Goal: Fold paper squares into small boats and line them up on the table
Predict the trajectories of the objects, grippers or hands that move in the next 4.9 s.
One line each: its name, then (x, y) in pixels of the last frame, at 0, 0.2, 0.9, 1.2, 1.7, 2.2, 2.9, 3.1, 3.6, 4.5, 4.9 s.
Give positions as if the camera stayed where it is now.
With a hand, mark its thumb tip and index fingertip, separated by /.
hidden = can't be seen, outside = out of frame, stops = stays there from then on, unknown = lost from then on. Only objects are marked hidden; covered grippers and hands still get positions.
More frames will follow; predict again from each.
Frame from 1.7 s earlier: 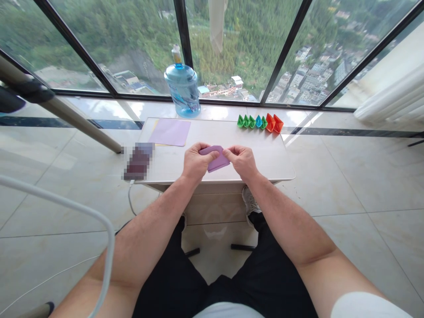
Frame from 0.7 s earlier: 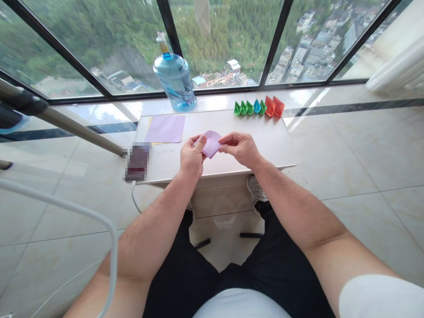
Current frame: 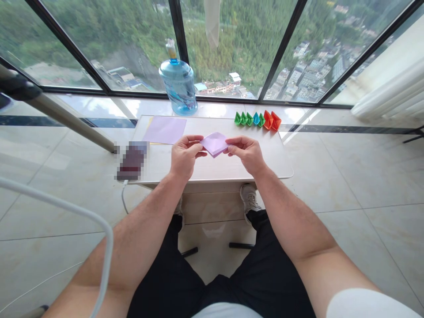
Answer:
folded purple paper: (215, 144) (216, 143) (216, 142) (217, 143) (218, 144) (219, 146) (220, 146) (220, 147) (220, 146) (221, 155) (217, 159)
left hand: (204, 146)/(203, 139) (207, 145)/(204, 139) (206, 145)/(201, 141) (207, 146)/(203, 143) (211, 148)/(208, 144) (210, 147)/(207, 142) (211, 145)/(207, 146) (212, 144)/(207, 146) (210, 142)/(203, 146) (216, 153)/(210, 144) (218, 157)/(214, 156)
right hand: (226, 148)/(226, 143) (227, 148)/(225, 141) (228, 145)/(228, 142) (229, 146)/(231, 143) (228, 149)/(227, 145) (228, 148)/(229, 144) (230, 144)/(232, 144) (230, 143)/(232, 145) (231, 140)/(236, 145) (226, 147)/(233, 148) (218, 156)/(221, 145)

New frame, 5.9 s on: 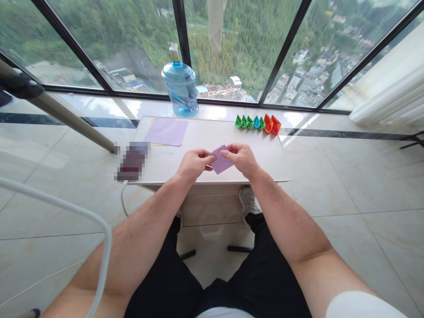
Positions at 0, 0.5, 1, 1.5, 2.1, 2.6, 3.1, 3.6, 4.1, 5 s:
folded purple paper: (221, 160) (223, 162) (223, 163) (222, 161) (221, 158) (213, 145) (210, 143) (210, 142) (208, 146) (210, 149)
left hand: (221, 157)/(214, 159) (220, 160)/(217, 161) (220, 161)/(217, 163) (217, 162)/(214, 165) (216, 158)/(211, 162) (209, 148)/(205, 152) (213, 147)/(209, 152) (213, 148)/(210, 150) (215, 150)/(210, 150) (204, 143)/(199, 147)
right hand: (219, 153)/(220, 154) (222, 149)/(221, 150) (222, 149)/(223, 152) (219, 154)/(223, 158) (217, 156)/(222, 158) (210, 156)/(215, 159) (215, 148)/(217, 155) (218, 147)/(217, 155) (215, 152)/(217, 159) (215, 155)/(221, 161)

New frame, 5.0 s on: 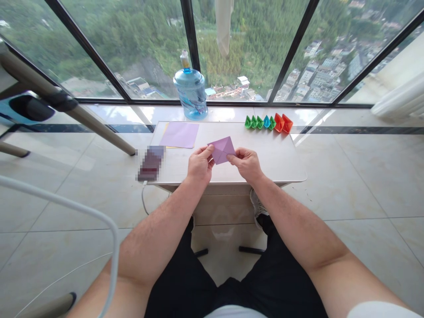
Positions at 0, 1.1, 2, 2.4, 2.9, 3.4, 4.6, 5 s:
folded purple paper: (221, 150) (223, 144) (228, 150) (228, 149) (231, 151) (231, 155) (230, 160) (228, 158)
left hand: (216, 145)/(210, 149) (224, 149)/(222, 151) (222, 149)/(219, 150) (220, 149)/(218, 152) (225, 152)/(222, 153) (223, 154)/(224, 154) (223, 154)/(219, 153) (227, 154)/(222, 151)
right hand: (227, 155)/(232, 161) (230, 147)/(232, 154) (230, 151)/(231, 156) (234, 149)/(233, 155) (233, 151)/(236, 157) (232, 154)/(232, 159) (240, 161)/(231, 158) (230, 155)/(228, 152)

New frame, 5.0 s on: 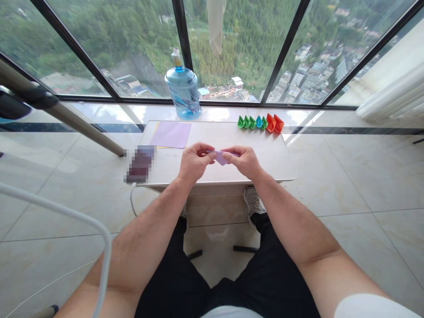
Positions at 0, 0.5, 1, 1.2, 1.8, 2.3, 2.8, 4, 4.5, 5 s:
left hand: (219, 154)/(214, 151) (220, 153)/(214, 151) (218, 153)/(212, 154) (218, 153)/(211, 155) (220, 153)/(214, 153) (223, 155)/(219, 155) (220, 154)/(218, 155) (225, 155)/(220, 156) stops
right hand: (223, 155)/(220, 152) (222, 156)/(221, 156) (222, 156)/(222, 156) (222, 157)/(221, 157) (221, 154)/(221, 153) (221, 153)/(224, 150) (225, 147)/(226, 149) (224, 149)/(225, 150) (225, 149)/(226, 150) (228, 147)/(230, 152)

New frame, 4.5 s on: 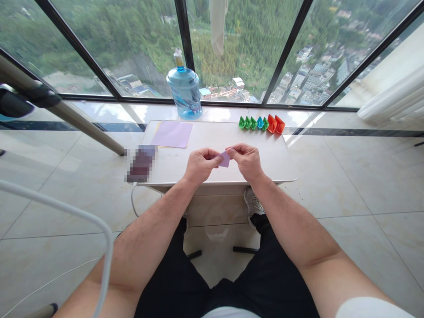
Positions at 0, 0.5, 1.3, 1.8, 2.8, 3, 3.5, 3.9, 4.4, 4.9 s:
folded purple paper: (224, 159) (225, 158) (225, 154) (227, 150) (217, 147) (218, 150) (221, 155) stops
left hand: (227, 158)/(222, 157) (227, 159)/(222, 159) (225, 157)/(223, 161) (221, 154)/(219, 160) (217, 150)/(214, 151) (217, 149)/(219, 153) (228, 157)/(223, 147) (225, 159)/(222, 147) (225, 160)/(224, 150) (224, 157)/(221, 151)
right hand: (226, 149)/(227, 151) (229, 147)/(231, 152) (226, 150)/(227, 150) (225, 153)/(228, 156) (224, 154)/(226, 155) (224, 152)/(228, 154) (221, 154)/(221, 155) (221, 154)/(219, 156) (225, 155)/(221, 151) (225, 155)/(224, 157)

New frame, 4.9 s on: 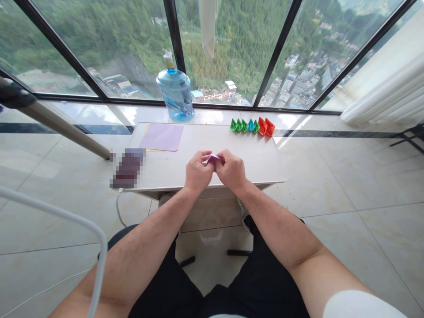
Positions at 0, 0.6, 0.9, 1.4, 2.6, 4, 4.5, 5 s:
folded purple paper: (213, 158) (213, 155) (217, 156) (219, 154) (206, 152) (207, 162) (209, 159) (207, 157)
left hand: (215, 160)/(213, 154) (211, 158)/(211, 151) (213, 158)/(213, 151) (212, 158)/(214, 150) (211, 155)/(205, 149) (220, 161)/(216, 153) (220, 160)/(215, 156) (206, 158)/(211, 148)
right hand: (216, 158)/(216, 160) (217, 156)/(219, 156) (218, 153)/(221, 153) (218, 151)/(226, 146) (218, 153)/(218, 145) (216, 155)/(217, 158) (216, 152)/(220, 158) (209, 152)/(211, 155)

